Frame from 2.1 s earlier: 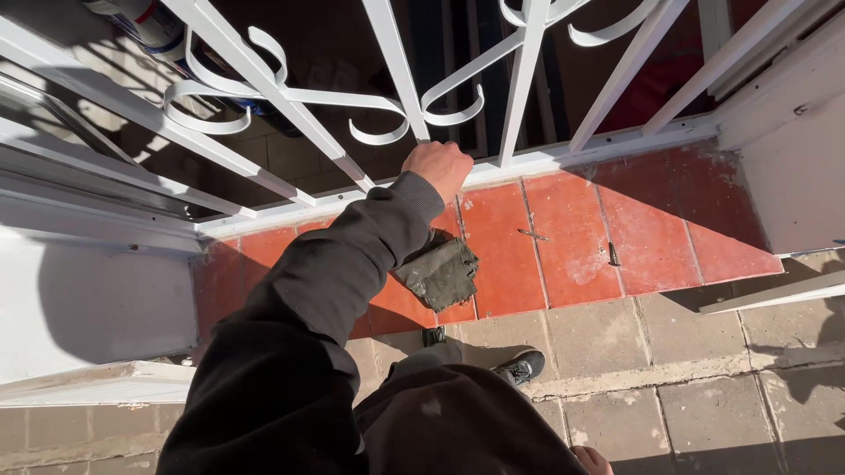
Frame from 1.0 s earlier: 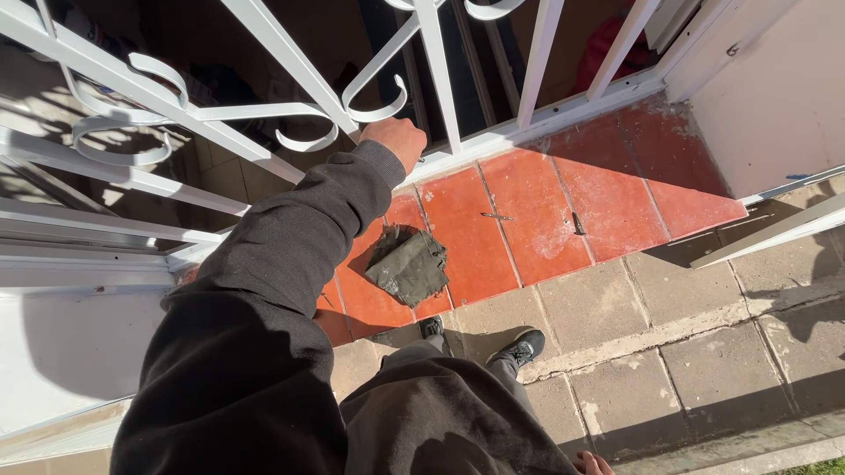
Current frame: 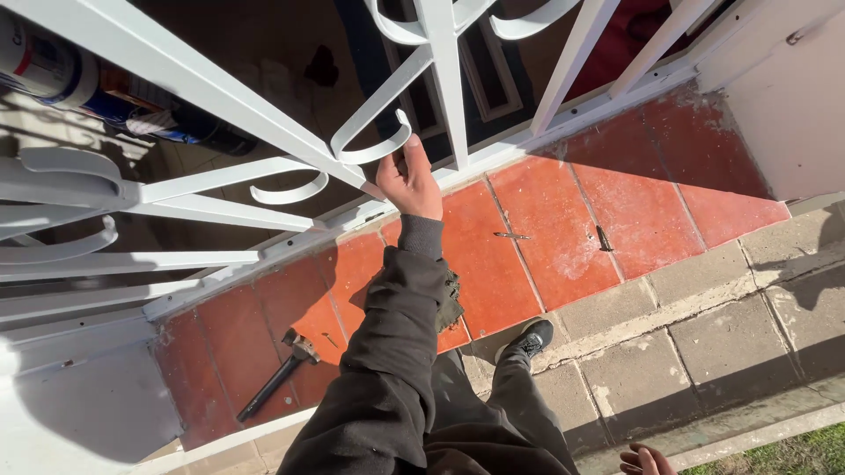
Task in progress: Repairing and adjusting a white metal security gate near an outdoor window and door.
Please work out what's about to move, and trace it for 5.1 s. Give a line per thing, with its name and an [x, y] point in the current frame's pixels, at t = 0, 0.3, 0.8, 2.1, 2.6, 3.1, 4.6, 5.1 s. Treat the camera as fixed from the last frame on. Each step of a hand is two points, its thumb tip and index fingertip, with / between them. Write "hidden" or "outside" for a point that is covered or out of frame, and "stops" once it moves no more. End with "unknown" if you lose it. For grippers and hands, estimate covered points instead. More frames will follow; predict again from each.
screwdriver with translucent yellow handle: hidden hidden [422, 148] hidden hidden hidden [431, 180] [432, 172]
left hand: [411, 139]/[412, 129] [427, 147]/[424, 153] [438, 135]/[418, 124] [418, 150]/[421, 143] [438, 139]/[448, 123] [418, 140]/[425, 109] [463, 121]/[456, 117] [457, 106]/[456, 100]
right hand: [645, 444]/[634, 443] [649, 319]/[644, 317] [466, 150]/[460, 92] [457, 166]/[451, 145] [418, 149]/[415, 121] [389, 200]/[376, 151] [404, 177]/[399, 157] [401, 176]/[400, 150]

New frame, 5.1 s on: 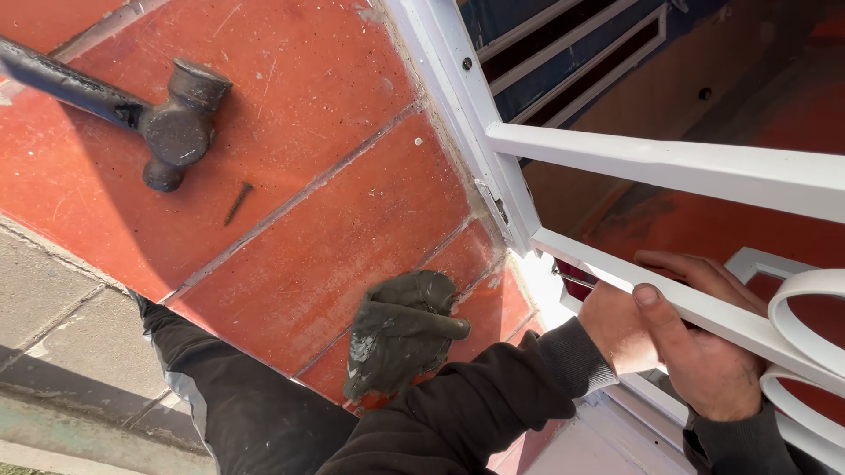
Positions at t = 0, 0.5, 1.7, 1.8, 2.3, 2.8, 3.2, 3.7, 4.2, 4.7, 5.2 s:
left hand: [692, 328]/[691, 318] [674, 338]/[683, 319] [680, 330]/[675, 324] [678, 331]/[676, 325] [681, 341]/[676, 332] [677, 348]/[669, 345] [690, 359]/[687, 352] [674, 342]/[668, 337] [669, 339]/[688, 330] [685, 344]/[687, 346] [672, 335]/[666, 328]
right hand: [637, 293]/[652, 267] [646, 293]/[653, 266] [657, 284]/[657, 257] [662, 285]/[662, 258] [661, 291]/[660, 267] [665, 290]/[665, 255] [664, 294]/[665, 260] [655, 281]/[666, 239] [662, 290]/[671, 245] [662, 284]/[669, 237] [663, 291]/[676, 240]

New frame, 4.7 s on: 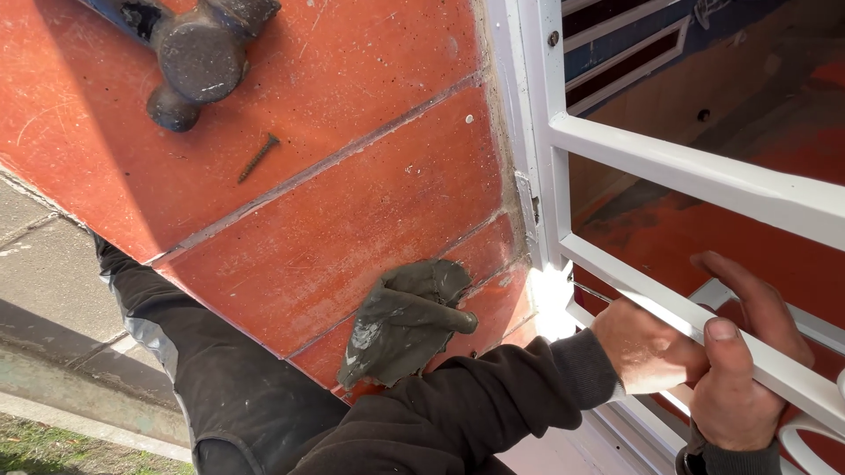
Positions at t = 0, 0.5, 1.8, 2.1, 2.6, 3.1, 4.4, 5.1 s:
screwdriver with translucent yellow handle: [597, 296] [596, 294] [595, 293] [593, 290] [592, 295] [598, 294] [590, 288] [644, 321]
left hand: [690, 365]/[692, 367] [690, 359]/[686, 351] [704, 355]/[704, 352] [692, 367]/[689, 364] [697, 365]/[695, 367] [700, 355]/[699, 356] [682, 346]/[684, 340] [693, 339]/[688, 335]
right hand: [711, 314]/[715, 262] [708, 320]/[719, 265] [733, 324]/[744, 273] [698, 310]/[692, 271] [702, 325]/[691, 289] [721, 320]/[711, 284] [715, 310]/[702, 280] [737, 318]/[726, 287]

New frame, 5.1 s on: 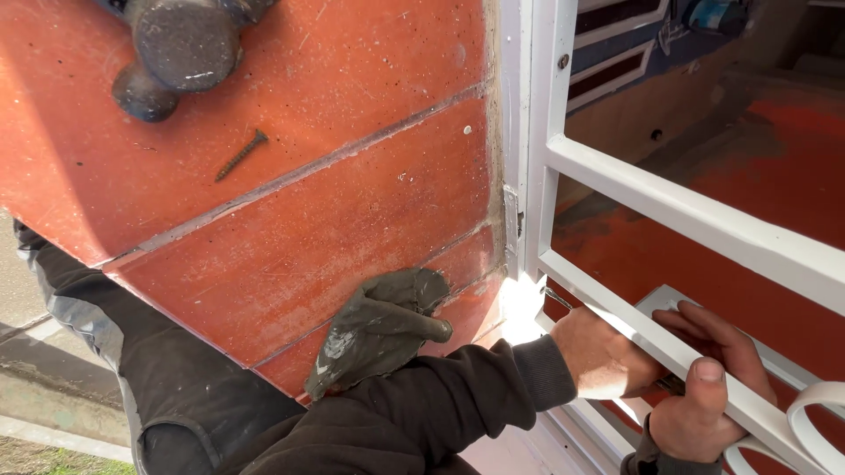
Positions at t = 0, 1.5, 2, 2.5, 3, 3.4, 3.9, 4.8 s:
left hand: [655, 361]/[651, 357] [651, 365]/[651, 355] [653, 373]/[658, 362] [646, 361]/[641, 360] [658, 380]/[658, 359] [653, 375]/[649, 365] [661, 382]/[665, 362] outside
right hand: [703, 352]/[689, 317] [708, 349]/[685, 329] [693, 350]/[674, 317] [695, 348]/[676, 327] [682, 351]/[670, 322] [687, 348]/[669, 320] [699, 350]/[670, 324] outside

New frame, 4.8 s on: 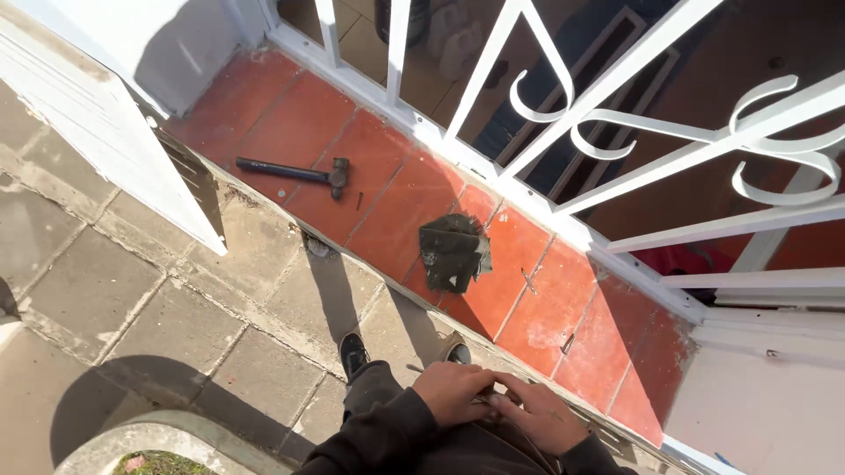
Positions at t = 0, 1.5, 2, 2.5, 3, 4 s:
screwdriver with translucent yellow handle: hidden [388, 302] [475, 425] [570, 345] [587, 339] [370, 180]
left hand: [490, 407]/[480, 392] [389, 318]/[376, 338] [466, 424]/[460, 414] [526, 374]/[512, 364] [533, 286]/[531, 287] [315, 300]/[320, 298]
right hand: [495, 396]/[487, 367] outside [487, 438]/[486, 423] [568, 361]/[578, 356] [568, 350]/[576, 343] [361, 197]/[376, 194]

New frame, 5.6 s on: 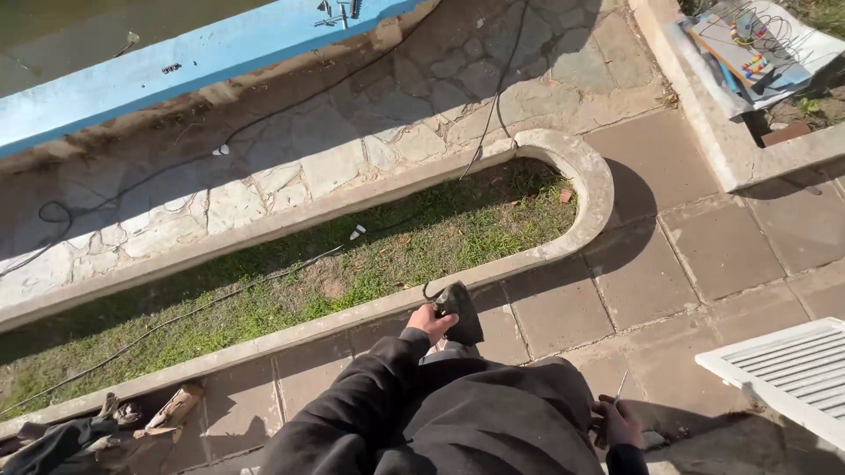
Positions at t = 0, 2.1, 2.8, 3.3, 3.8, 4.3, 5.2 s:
screwdriver with translucent yellow handle: [615, 402] [390, 28] [310, 19] [307, 31] [307, 31] [307, 31] hidden
dark green rag: [458, 313] hidden [294, 38] [294, 38] [294, 38] [294, 38] hidden
right hand: [604, 397]/[599, 390] [386, 25]/[387, 32] [309, 21]/[312, 20] [306, 31]/[307, 23] [333, 1]/[339, 11] outside outside/[498, 2]

